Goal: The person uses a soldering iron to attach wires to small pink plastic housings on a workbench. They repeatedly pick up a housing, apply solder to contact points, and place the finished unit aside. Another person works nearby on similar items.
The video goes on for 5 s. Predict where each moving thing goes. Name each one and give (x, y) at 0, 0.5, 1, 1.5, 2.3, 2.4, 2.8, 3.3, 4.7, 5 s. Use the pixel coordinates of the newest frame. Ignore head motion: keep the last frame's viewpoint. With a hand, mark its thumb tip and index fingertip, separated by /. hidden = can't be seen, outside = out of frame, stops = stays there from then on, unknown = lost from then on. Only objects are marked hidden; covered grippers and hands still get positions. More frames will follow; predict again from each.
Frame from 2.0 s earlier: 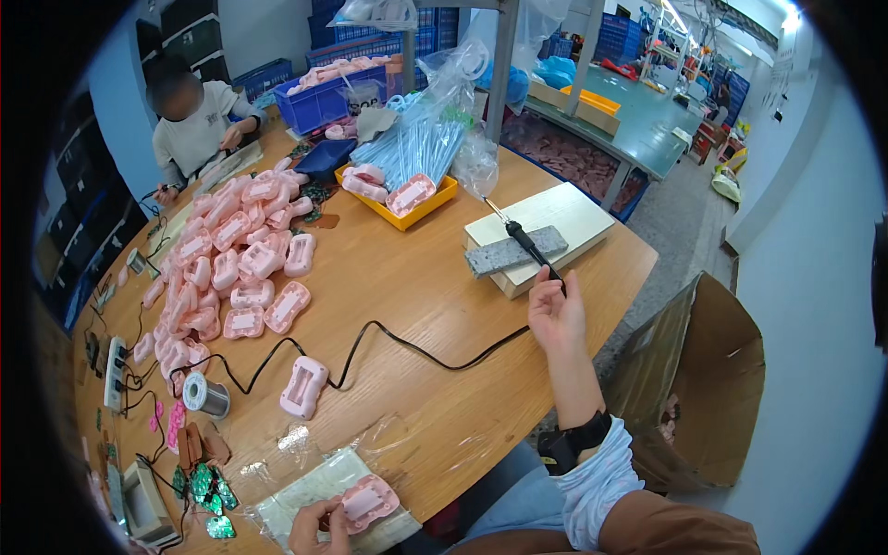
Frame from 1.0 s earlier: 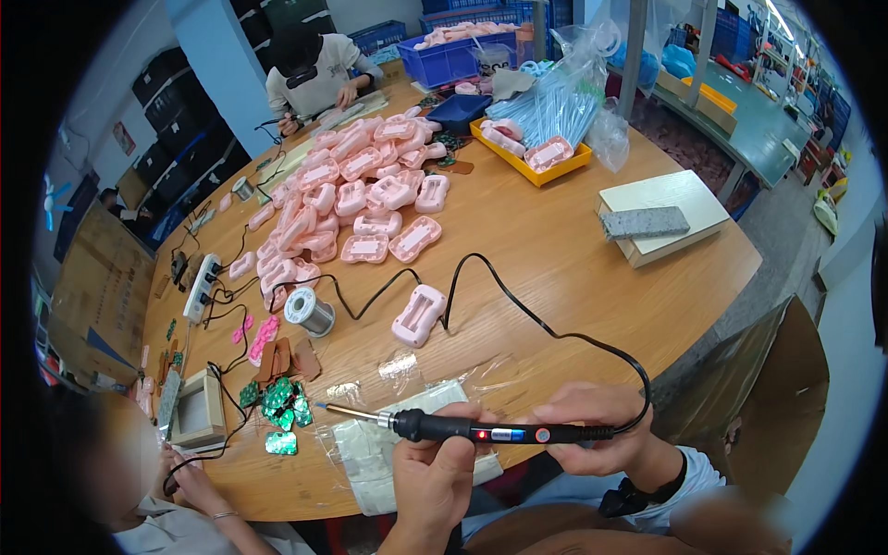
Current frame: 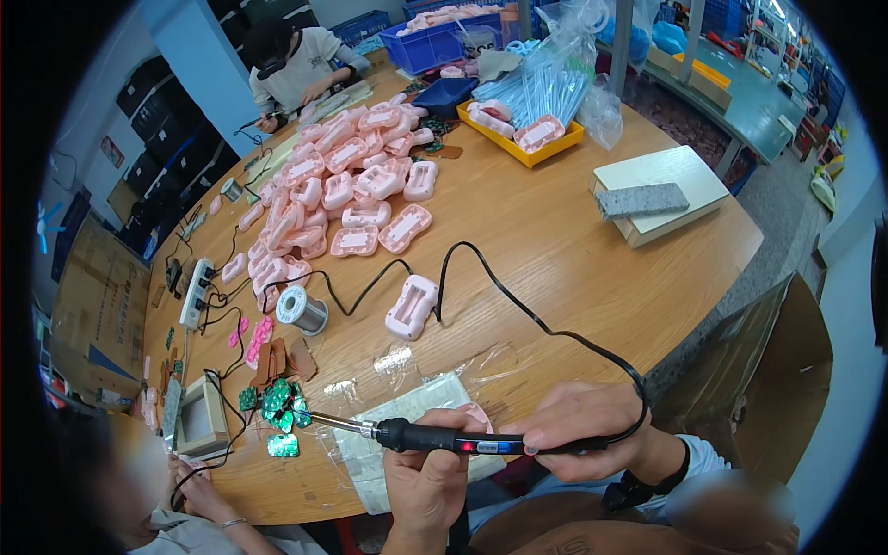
black soldering iron: (438, 440) (440, 440) (441, 442) (535, 438) (618, 343) (602, 356) (589, 347) (583, 409) (567, 428) (561, 428)
thin strand of solder wire: hidden hidden hidden hidden hidden (405, 413) (422, 418) (462, 437) (470, 430) (469, 426)
left hand: (446, 464)/(451, 411) (444, 463)/(452, 410) (445, 472)/(454, 417) (552, 461)/(566, 441) (426, 426)/(418, 413) (437, 418)/(430, 408) (428, 436)/(420, 428) (469, 441)/(461, 438) (469, 439)/(461, 436) (468, 433)/(463, 433)
right hand: (538, 456)/(529, 438) (536, 460)/(531, 440) (537, 464)/(533, 436) (537, 501)/(506, 423) (614, 349)/(624, 326) (600, 360)/(609, 339) (596, 336)/(596, 330) (580, 424)/(595, 390) (555, 446)/(560, 422) (551, 445)/(554, 423)

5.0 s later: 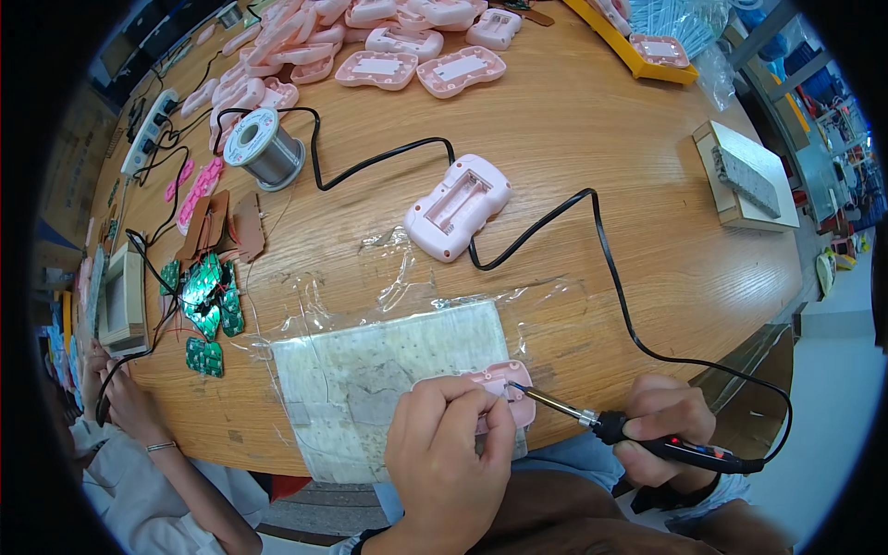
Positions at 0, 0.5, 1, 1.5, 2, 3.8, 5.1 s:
black soldering iron: (633, 433) (650, 437) (633, 445) (668, 423) (678, 390) (631, 424) (617, 416)
pink plastic housing: (484, 397) (482, 398) (480, 396) (459, 401) stops
thin strand of solder wire: (499, 397) (501, 402) (502, 407) hidden hidden (427, 349) (427, 349)
left hand: (493, 405)/(490, 407) (497, 412)/(489, 412) (498, 420)/(490, 418) (379, 365)/(348, 334) (435, 430)/(373, 369) (492, 489)/(491, 469) (485, 489)/(482, 459)
right hand: (605, 448)/(632, 427) (620, 456)/(649, 433) (608, 464)/(632, 442) (649, 442)/(678, 415) (676, 405)/(694, 374) (542, 482)/(584, 454) (507, 478)/(559, 430)

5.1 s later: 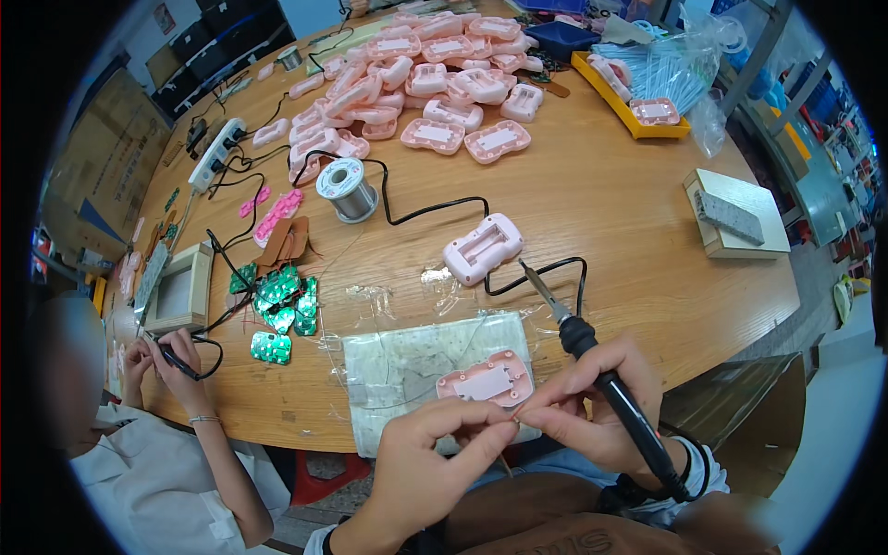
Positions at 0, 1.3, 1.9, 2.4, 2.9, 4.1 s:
black soldering iron: (599, 375) (613, 419) (620, 414) (625, 407) (619, 405) (636, 369)
green circuit board with wires: (502, 461) (486, 441) (488, 439) (484, 439) hidden hidden
left hand: (507, 440)/(505, 420) (503, 400)/(500, 393) (505, 399)/(501, 394) (506, 397)/(501, 391) (502, 393)/(497, 392) (498, 399)/(495, 396)
right hand: (524, 422)/(559, 383) (600, 444)/(610, 417) (606, 439)/(622, 413) (612, 429)/(626, 404) (606, 427)/(620, 401) (636, 381)/(655, 357)

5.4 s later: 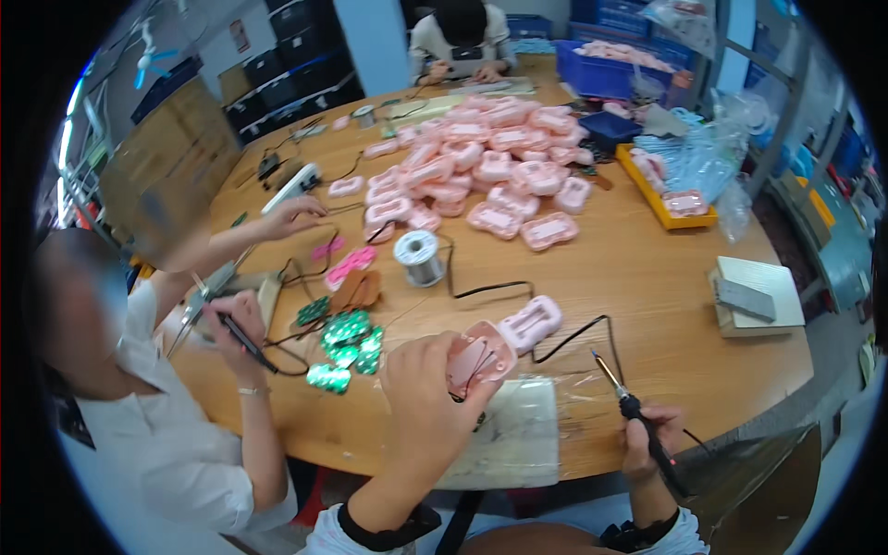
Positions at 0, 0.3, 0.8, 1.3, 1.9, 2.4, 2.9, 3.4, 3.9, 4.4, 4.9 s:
black soldering iron: (637, 418) (699, 405) (687, 400) (684, 401) (590, 444) (621, 480) (610, 480) (620, 476) (613, 487) (623, 483) (614, 485)
pink plastic housing: (479, 361) (597, 279) (654, 271) stops
pink plastic housing: (549, 230) (549, 230) (552, 238) (529, 445) (519, 447) stops
green circuit board with wires: (479, 420) (587, 340) (649, 298) stops
thin strand of solder wire: (504, 404) (504, 404) (504, 404) (504, 404) (498, 446) (527, 459) (530, 459) (530, 459) (530, 466) stops
left hand: (492, 385)/(463, 343) (593, 299)/(572, 260) (537, 259)/(535, 231) (508, 470)/(506, 443) (496, 451)/(492, 446) (522, 463)/(515, 460) (523, 461)/(517, 459) (524, 460)/(518, 461) (524, 467)/(519, 465) stops
right hand: (632, 424)/(649, 411) (700, 412)/(709, 401) (686, 406)/(698, 394) (682, 409)/(696, 391) (577, 452)/(599, 429) (605, 496)/(622, 476) (598, 496)/(606, 482) (605, 493)/(617, 477) (598, 503)/(609, 488) (607, 500)/(617, 487) (599, 500)/(610, 487)

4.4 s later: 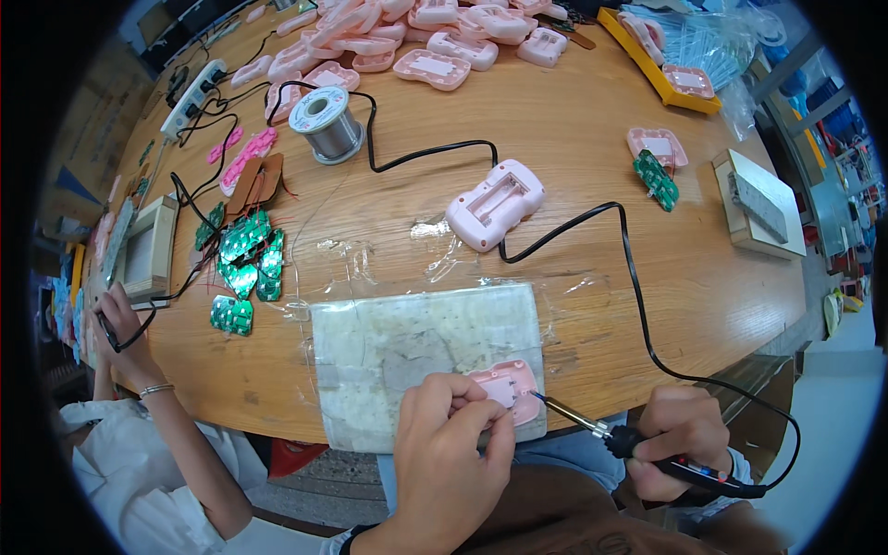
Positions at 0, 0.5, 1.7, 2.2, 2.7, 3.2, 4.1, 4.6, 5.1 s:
black soldering iron: (641, 447) (627, 447) (667, 400) (664, 333) (669, 340) (653, 394) (654, 441) (627, 443) (646, 441)
green circuit board with wires: hidden hidden (244, 281) (456, 432) (501, 488) (457, 477) (479, 446) stops
thin strand of solder wire: (509, 407) (509, 403) (415, 335) stops
left hand: (503, 421)/(496, 417) (504, 416)/(498, 413) (230, 311)/(234, 303) (400, 455)/(400, 453) (453, 496)/(467, 496) (524, 456)/(514, 431) (503, 415)/(498, 409) (498, 415)/(497, 409) (505, 412)/(496, 412)
right hand: (618, 466)/(635, 455) (606, 465)/(625, 453) (670, 417)/(686, 389) (598, 377)/(634, 320) (595, 400)/(621, 332) (568, 438)/(625, 400) (631, 463)/(664, 427) (608, 467)/(628, 446) (625, 462)/(647, 442)

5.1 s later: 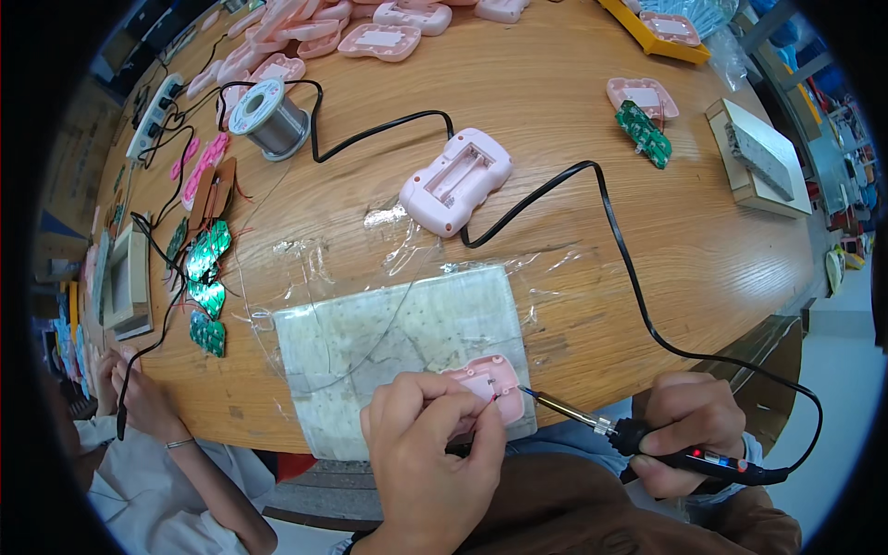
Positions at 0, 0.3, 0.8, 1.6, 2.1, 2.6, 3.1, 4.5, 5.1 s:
black soldering iron: (648, 441) (644, 437) (636, 431) (640, 426) (647, 418) (655, 408) (674, 409) (490, 299) (456, 319)
pink plastic housing: (476, 390) (476, 391) (479, 393) (480, 394) (480, 395) (478, 394) (466, 397) (500, 31) (500, 31)
green circuit board with wires: (459, 448) (457, 447) hidden hidden hidden hidden (469, 452) (525, 72) (525, 72)
left hand: (487, 413)/(476, 415) (486, 413)/(476, 416) (479, 405)/(469, 412) (484, 401)/(473, 411) (484, 402)/(472, 412) (488, 402)/(474, 410) (471, 423)/(453, 380) (245, 372)/(233, 356) (190, 378)/(186, 372)
right hand: (624, 463)/(649, 445) (619, 460)/(645, 440) (612, 452)/(635, 434) (616, 449)/(633, 434) (621, 442)/(643, 428) (632, 430)/(660, 410) (652, 431)/(682, 407) (476, 323)/(465, 301) (461, 355)/(435, 336)

